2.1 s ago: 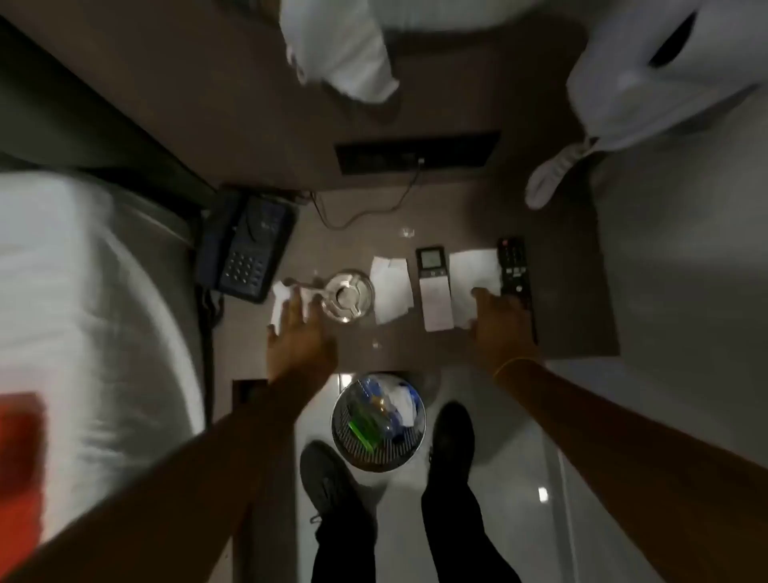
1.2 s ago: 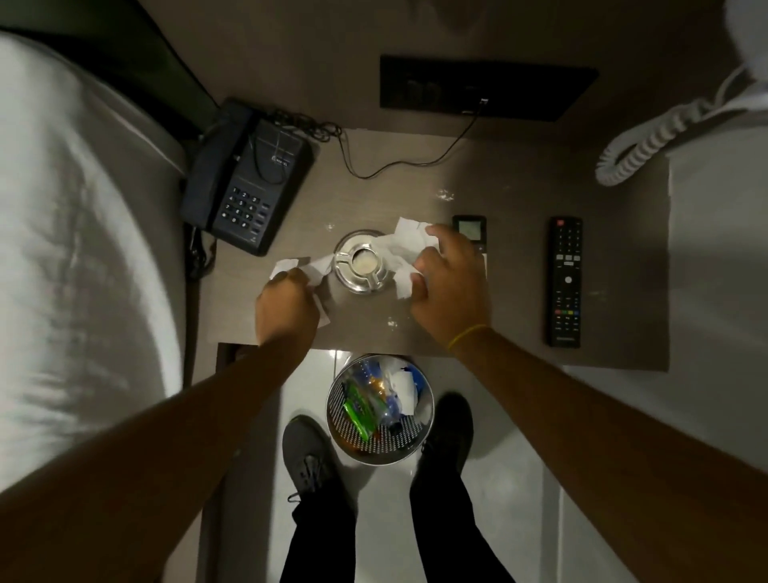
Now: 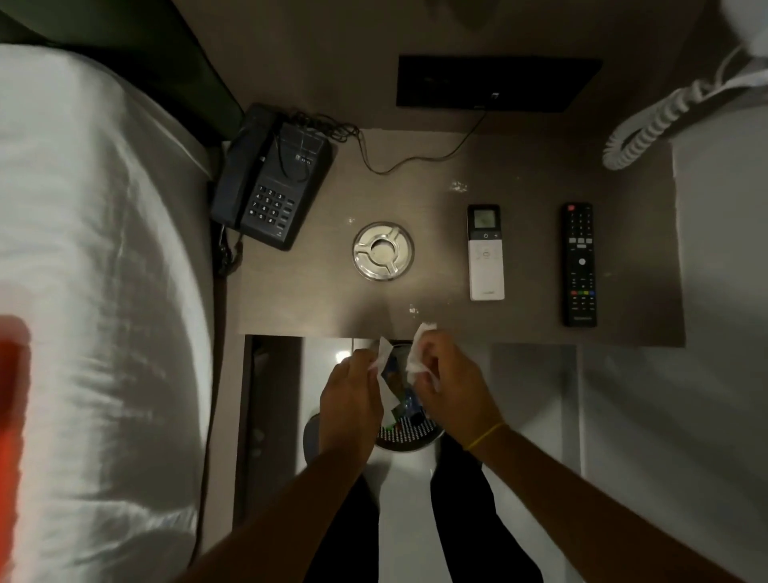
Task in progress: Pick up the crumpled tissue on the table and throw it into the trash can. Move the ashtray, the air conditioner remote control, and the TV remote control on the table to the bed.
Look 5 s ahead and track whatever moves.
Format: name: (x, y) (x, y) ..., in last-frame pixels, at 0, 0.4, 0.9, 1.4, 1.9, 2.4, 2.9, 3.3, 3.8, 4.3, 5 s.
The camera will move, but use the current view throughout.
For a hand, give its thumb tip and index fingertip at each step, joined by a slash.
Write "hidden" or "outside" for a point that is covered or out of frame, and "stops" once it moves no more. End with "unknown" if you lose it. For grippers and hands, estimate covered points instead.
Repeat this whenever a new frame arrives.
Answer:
crumpled white tissue: (384, 379) (390, 383) (401, 382) hidden hidden hidden hidden hidden hidden hidden hidden
crumpled white tissue: (419, 355) (403, 374) (410, 369) hidden hidden hidden hidden hidden hidden hidden hidden
crumpled white tissue: (421, 344) (406, 369) (411, 365) hidden hidden hidden hidden hidden hidden hidden hidden
round metal ashtray: (383, 251) (383, 251) (383, 251) (383, 251) (383, 251) (386, 254) (177, 204) outside hidden hidden hidden
white air conditioner remote: (486, 252) (486, 252) (486, 252) (486, 252) (486, 252) (473, 242) (258, 188) outside outside stops
black TV remote: (578, 264) (578, 264) (578, 264) (578, 264) (578, 264) (578, 264) (578, 264) (578, 264) (578, 264) (578, 264) (558, 250)
left hand: (389, 372)/(376, 365) (391, 392)/(385, 382) (401, 387)/(393, 367) (373, 321)/(376, 314) (386, 287)/(365, 235) (408, 282)/(401, 228) (223, 230)/(159, 166) (23, 247)/outside (45, 226)/outside (495, 277)/(515, 199) (514, 315)/(529, 267)
right hand: (416, 365)/(420, 354) (407, 390)/(401, 378) (402, 389)/(401, 380) (444, 348)/(434, 332) (455, 294)/(487, 270) (460, 276)/(487, 259) (259, 238)/(299, 171) outside (46, 216)/(17, 130) (548, 285)/(600, 261) (550, 289)/(565, 287)

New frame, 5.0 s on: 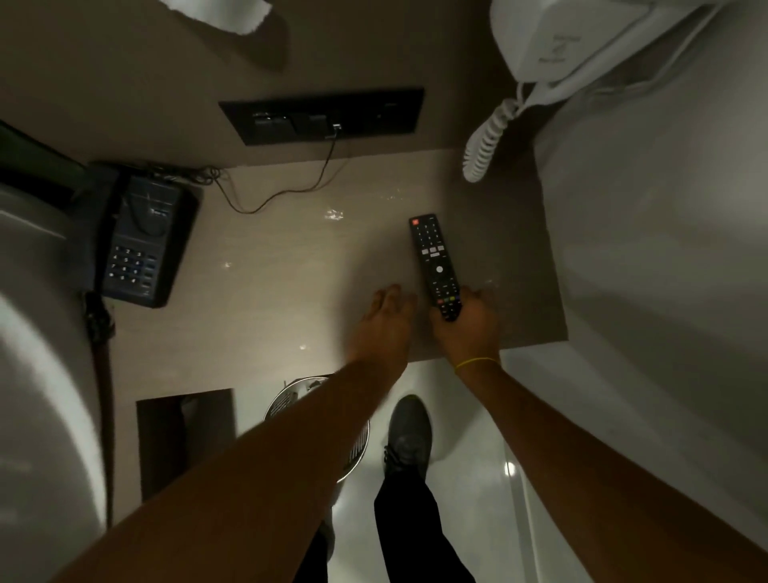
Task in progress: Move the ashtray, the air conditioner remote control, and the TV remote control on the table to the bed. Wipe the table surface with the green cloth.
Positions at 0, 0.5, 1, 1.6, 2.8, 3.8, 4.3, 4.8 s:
black TV remote: (436, 267) (206, 241) outside outside outside hidden hidden hidden
green cloth: outside outside outside outside (4, 378) (488, 249) (367, 260) (398, 295)
left hand: (400, 338)/(409, 288) (135, 218)/(137, 207) outside outside outside/(45, 353) (227, 337)/(197, 298) stops
right hand: (429, 308)/(446, 302) (229, 299)/(234, 259) outside outside outside (469, 272)/(500, 238) (343, 277)/(370, 245) (392, 324)/(399, 284)

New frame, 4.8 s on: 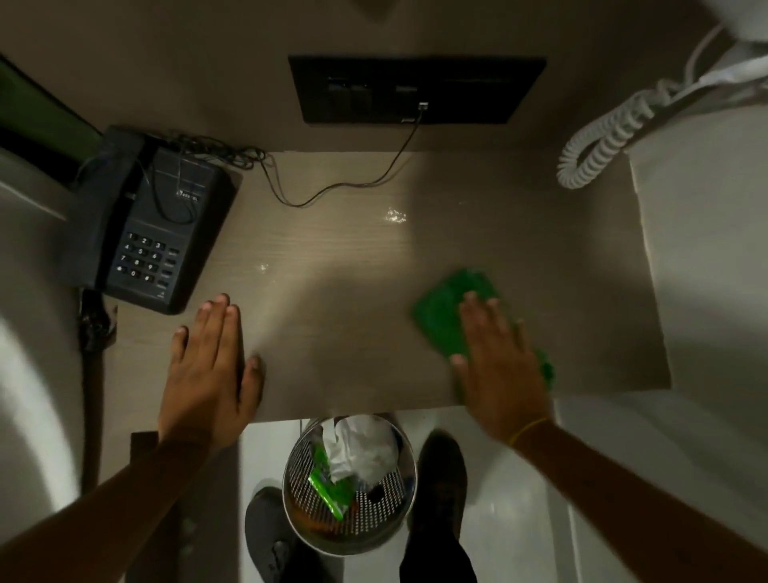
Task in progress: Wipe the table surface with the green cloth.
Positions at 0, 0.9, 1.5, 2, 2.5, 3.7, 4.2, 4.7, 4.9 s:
green cloth: (468, 319) (353, 250) (573, 228) (276, 251) (487, 302) (496, 327) (611, 237) (400, 188) (312, 197)
right hand: (462, 354)/(473, 305) (338, 286)/(349, 237) (539, 235)/(575, 214) (257, 290)/(263, 241) (493, 339)/(488, 290) (491, 364)/(505, 319) (574, 247)/(616, 231) (358, 195)/(394, 168) (293, 235)/(301, 186)

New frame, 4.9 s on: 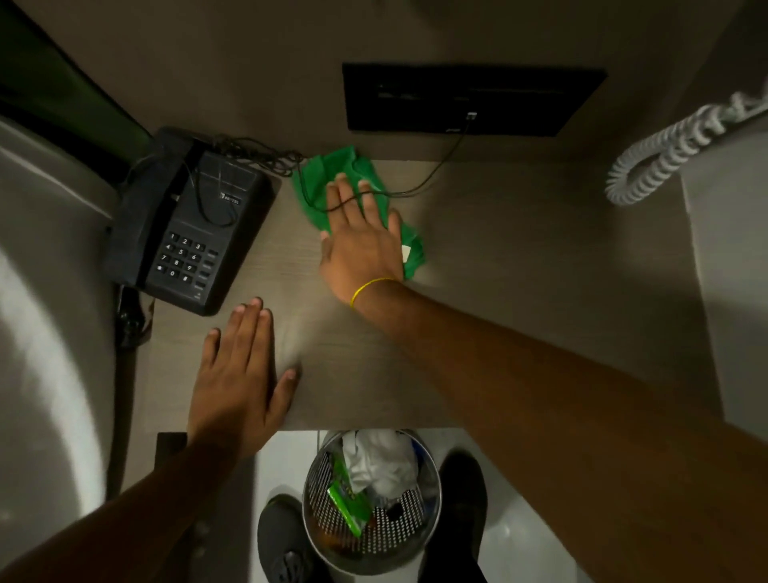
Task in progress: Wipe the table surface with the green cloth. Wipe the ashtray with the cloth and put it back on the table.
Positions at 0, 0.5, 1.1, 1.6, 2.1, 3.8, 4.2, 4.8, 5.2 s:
round metal ashtray: hidden hidden hidden outside outside (169, 365) (226, 345) (283, 324) (323, 312)
green cloth: (348, 204) (473, 372) (599, 258) (334, 364) (300, 396) (90, 275) (207, 486) (260, 476) (300, 326)
left hand: (288, 367)/(258, 312) (289, 366)/(258, 312) (283, 366)/(259, 313) (364, 351)/(367, 359) (269, 313)/(310, 313) (3, 323)/(148, 264) unknown
right hand: (329, 241)/(339, 193) (483, 413)/(455, 366) (581, 288)/(607, 251) (335, 411)/(334, 388) (346, 435)/(337, 395) (199, 376)/(107, 215) (352, 560)/(207, 443) (374, 551)/(249, 444) (355, 411)/(259, 305)

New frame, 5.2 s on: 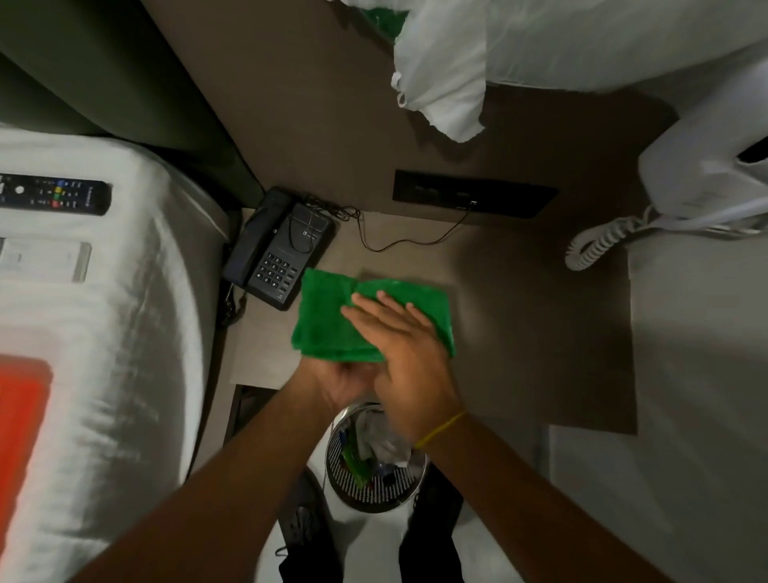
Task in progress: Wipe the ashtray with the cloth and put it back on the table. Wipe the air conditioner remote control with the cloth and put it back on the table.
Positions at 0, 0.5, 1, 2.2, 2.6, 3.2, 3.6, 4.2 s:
round metal ashtray: (366, 316) (384, 314) (388, 314) (384, 319) stops
white air conditioner remote: (40, 260) (40, 260) (40, 260) (40, 260) (53, 252) (294, 339) (372, 357) (457, 384)
green cloth: (366, 319) (440, 401) (422, 372) (282, 347) (250, 372) (393, 385) (434, 395) (465, 320)
left hand: (373, 300)/(393, 312) (379, 288)/(378, 300) (381, 297)/(375, 308) unknown
right hand: (387, 360)/(347, 307) (469, 402)/(438, 371) (429, 373)/(426, 356) (298, 338)/(273, 321) (240, 379)/(240, 347) (388, 360)/(360, 363) (432, 358)/(393, 360) (496, 352)/(480, 304)

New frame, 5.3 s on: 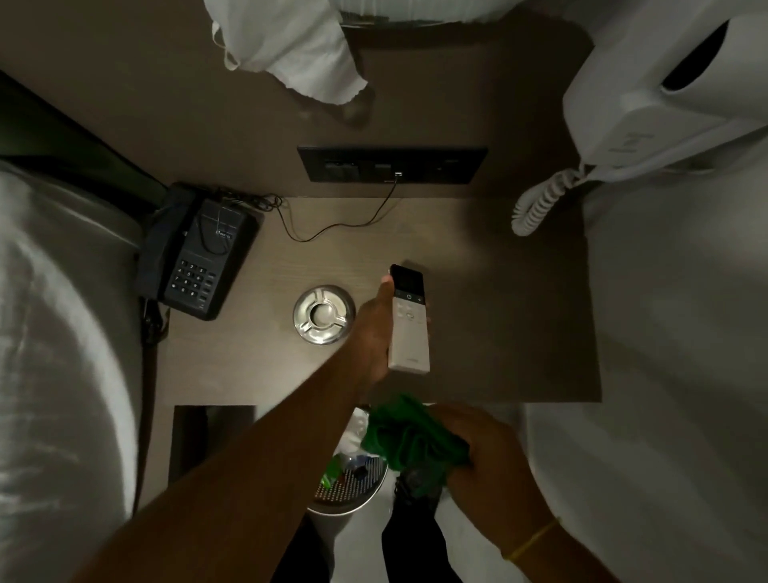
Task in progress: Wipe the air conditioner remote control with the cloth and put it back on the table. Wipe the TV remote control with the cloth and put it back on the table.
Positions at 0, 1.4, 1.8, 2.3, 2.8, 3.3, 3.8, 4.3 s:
black TV remote: outside outside outside (223, 359) (356, 340) (371, 308) (391, 333) (397, 328)
green cloth: (414, 442) (295, 441) (227, 465) (254, 374) (289, 295) (318, 428) (369, 235) (378, 416)
left hand: (386, 274)/(415, 307) outside outside (138, 342)/(197, 354) (322, 321)/(355, 351) (329, 300)/(392, 326) (356, 317)/(400, 340) (374, 328)/(401, 341)
right hand: (431, 442)/(410, 420) (301, 419)/(287, 407) (229, 440)/(225, 434) (233, 371)/(253, 350) (308, 320)/(305, 269) (326, 472)/(332, 423) (397, 247)/(387, 222) (392, 436)/(395, 442)

